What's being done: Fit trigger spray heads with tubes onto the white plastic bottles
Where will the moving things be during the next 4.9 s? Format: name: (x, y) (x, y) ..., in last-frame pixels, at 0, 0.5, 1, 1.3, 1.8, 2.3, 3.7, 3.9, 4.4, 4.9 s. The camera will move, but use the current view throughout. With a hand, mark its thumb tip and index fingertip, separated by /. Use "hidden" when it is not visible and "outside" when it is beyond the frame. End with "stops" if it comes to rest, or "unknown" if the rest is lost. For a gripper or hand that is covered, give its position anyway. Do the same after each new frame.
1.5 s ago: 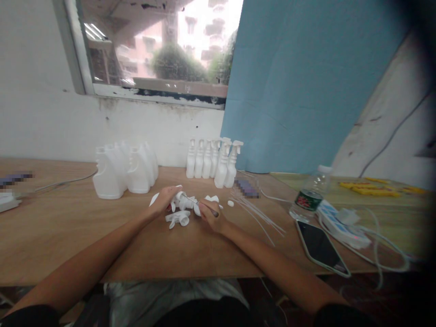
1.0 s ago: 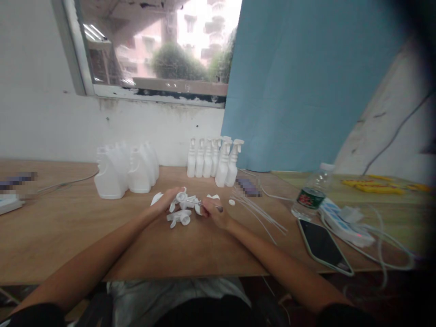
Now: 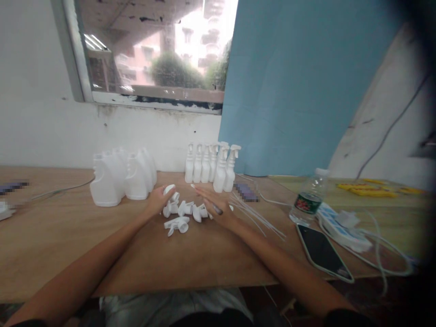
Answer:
white plastic bottle: (219, 177) (219, 177) (219, 177) (219, 177) (219, 177) (219, 177) (194, 187) (191, 185) (180, 193) (178, 182)
white trigger spray head: (224, 147) (224, 147) (224, 147) (224, 147) (224, 147) (224, 147) (194, 138) (193, 130) (197, 142) (198, 136)
small metal screwdriver: (213, 206) (237, 189) (237, 189) (236, 190) (236, 191) (236, 189) (216, 162) (211, 161) (207, 148) (210, 148)
left hand: (175, 187)/(173, 193) (157, 190)/(153, 195) (157, 195)/(155, 196) (160, 203)/(157, 207) (161, 204)/(158, 209) (161, 208)/(159, 207) (197, 162)/(187, 156) (199, 157)/(193, 148) (190, 175)/(198, 165) (197, 170)/(190, 161)
right hand: (204, 202)/(196, 192) (239, 180)/(235, 196) (229, 189)/(230, 203) (227, 192)/(230, 204) (224, 196)/(229, 206) (230, 194)/(233, 205) (218, 135)/(204, 138) (213, 133)/(204, 135) (193, 153)/(197, 155) (192, 146)/(199, 150)

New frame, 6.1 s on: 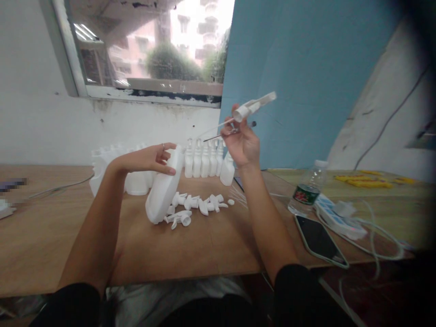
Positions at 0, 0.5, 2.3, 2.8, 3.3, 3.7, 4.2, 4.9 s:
white plastic bottle: (163, 191) (130, 179) hidden (133, 179) stops
white trigger spray head: (253, 106) (269, 141) (234, 179) (234, 172) (226, 173) (216, 182) (206, 184) (202, 187)
small metal screwdriver: (230, 133) (255, 158) hidden hidden hidden hidden (213, 188) (216, 189)
thin plastic dip tube: (214, 128) (245, 163) (251, 202) hidden hidden hidden hidden hidden
left hand: (173, 172)/(180, 155) (140, 164)/(136, 156) unknown
right hand: (240, 115)/(240, 103) (269, 137)/(260, 139) (238, 183)/(235, 181) (238, 176)/(237, 172) (231, 177)/(231, 172) (218, 187)/(218, 185) (206, 185)/(207, 184) (194, 203)/(190, 188)

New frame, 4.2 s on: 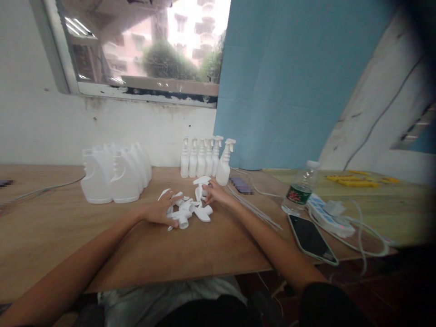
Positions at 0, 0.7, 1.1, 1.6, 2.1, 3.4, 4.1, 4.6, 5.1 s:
white trigger spray head: (202, 183) (197, 188) (194, 191) stops
small metal screwdriver: (208, 188) (211, 188) (214, 189) (203, 199) (199, 206) (195, 213) (216, 192) (236, 189) (235, 192)
small white gasket: hidden hidden hidden hidden hidden hidden (192, 175) (228, 196) (226, 199)
right hand: (202, 185)/(202, 184) (189, 203)/(186, 189) (210, 180)/(202, 188) (194, 198)/(190, 193) (192, 205)/(186, 199) (187, 213)/(178, 208) (209, 189)/(200, 185) (237, 183)/(232, 189) (236, 186)/(230, 191)

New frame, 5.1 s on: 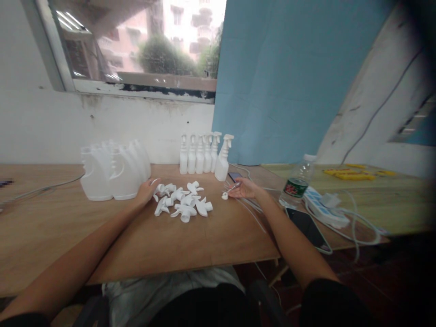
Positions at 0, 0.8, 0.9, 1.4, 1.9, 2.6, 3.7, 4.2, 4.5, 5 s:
small metal screwdriver: (234, 187) (235, 184) (235, 184) (234, 183) (229, 179) stops
left hand: (161, 179)/(159, 187) (161, 183)/(156, 190) (161, 184)/(154, 191) (161, 189)/(154, 195) (162, 189)/(156, 194) (168, 185)/(169, 184) (171, 188)/(174, 186) stops

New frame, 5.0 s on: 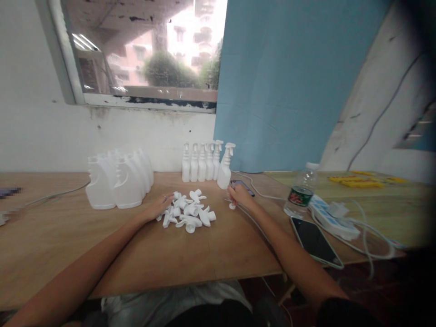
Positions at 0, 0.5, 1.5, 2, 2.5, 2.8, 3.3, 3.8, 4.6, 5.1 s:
white plastic bottle: (224, 174) (224, 174) (224, 174) (224, 174) (224, 174) (223, 174) (194, 175) (191, 189) (178, 168) (172, 176)
white trigger spray head: (230, 148) (230, 148) (230, 148) (230, 148) (230, 148) (222, 144) (191, 125) (201, 134) (206, 135) (201, 132)
small metal screwdriver: (232, 186) (232, 187) (231, 188) (234, 184) (239, 162) (235, 156) (217, 142) (213, 137) (215, 139) (209, 141)
left hand: (174, 197)/(176, 194) (174, 197)/(177, 194) (174, 197)/(176, 194) (174, 197)/(176, 195) (172, 194)/(173, 191) (176, 174)/(177, 171) (198, 150)/(189, 138) (197, 159)/(195, 146) (198, 165)/(194, 153) (192, 164)/(189, 154)
right hand: (228, 188)/(230, 199) (227, 188)/(230, 199) (226, 188)/(229, 200) (229, 183)/(230, 195) (239, 156)/(235, 154) (236, 148)/(230, 145) (211, 123)/(199, 125) (202, 145)/(203, 144) (194, 138)/(200, 140) (193, 140)/(192, 138)

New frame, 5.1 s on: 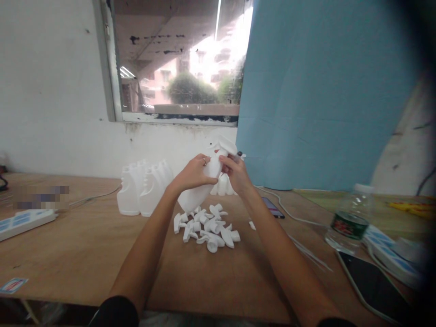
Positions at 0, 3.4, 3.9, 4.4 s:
white plastic bottle: (197, 191) (123, 204) stops
white trigger spray head: (227, 148) (259, 198) (241, 189) (212, 210)
small metal screwdriver: (236, 157) (268, 202) (258, 194) (234, 233)
right hand: (220, 156)/(218, 154) (263, 200)/(264, 203) (248, 188)/(250, 197) (231, 199)/(223, 215)

